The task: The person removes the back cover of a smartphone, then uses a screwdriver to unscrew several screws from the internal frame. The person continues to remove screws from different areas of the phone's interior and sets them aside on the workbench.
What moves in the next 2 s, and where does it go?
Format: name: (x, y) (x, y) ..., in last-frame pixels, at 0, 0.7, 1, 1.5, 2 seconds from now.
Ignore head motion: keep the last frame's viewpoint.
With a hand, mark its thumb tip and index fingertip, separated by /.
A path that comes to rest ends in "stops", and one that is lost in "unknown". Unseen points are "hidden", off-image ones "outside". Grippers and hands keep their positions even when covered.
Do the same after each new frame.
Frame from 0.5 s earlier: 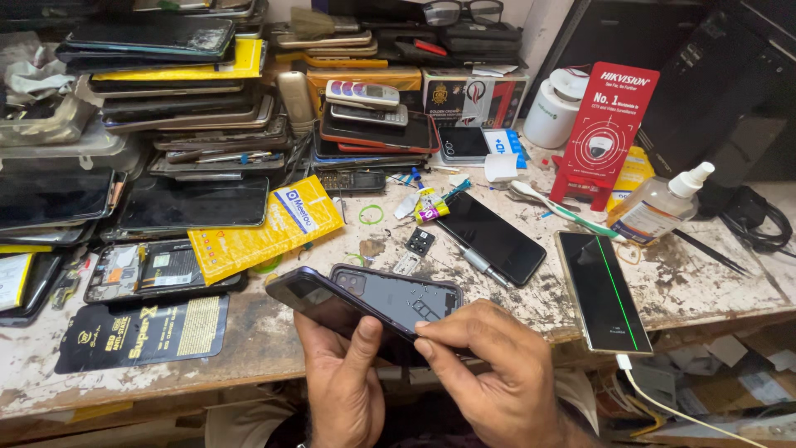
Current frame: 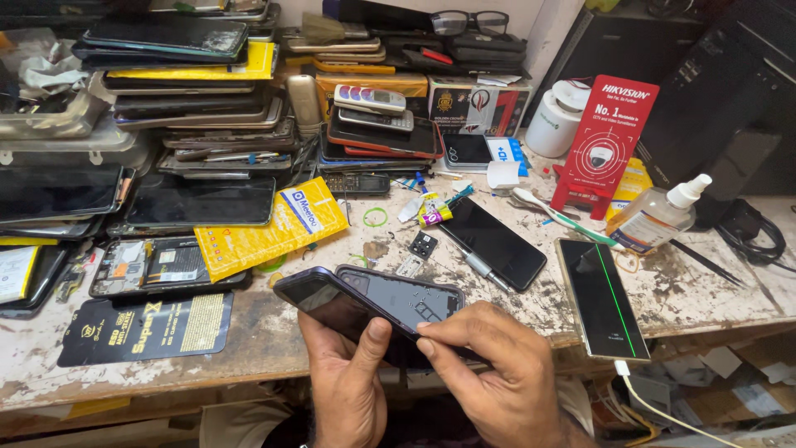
dark blue smartphone: (347, 310) (357, 318) (364, 316) (370, 308) (379, 312)
left hand: (385, 318)/(330, 272) (403, 327)/(351, 291) (412, 329)/(361, 292) (425, 329)/(359, 280) (435, 331)/(369, 287)
right hand: (426, 347)/(427, 329) (417, 328)/(424, 315) (418, 321)/(423, 306) (437, 312)/(442, 295) (441, 307)/(440, 291)

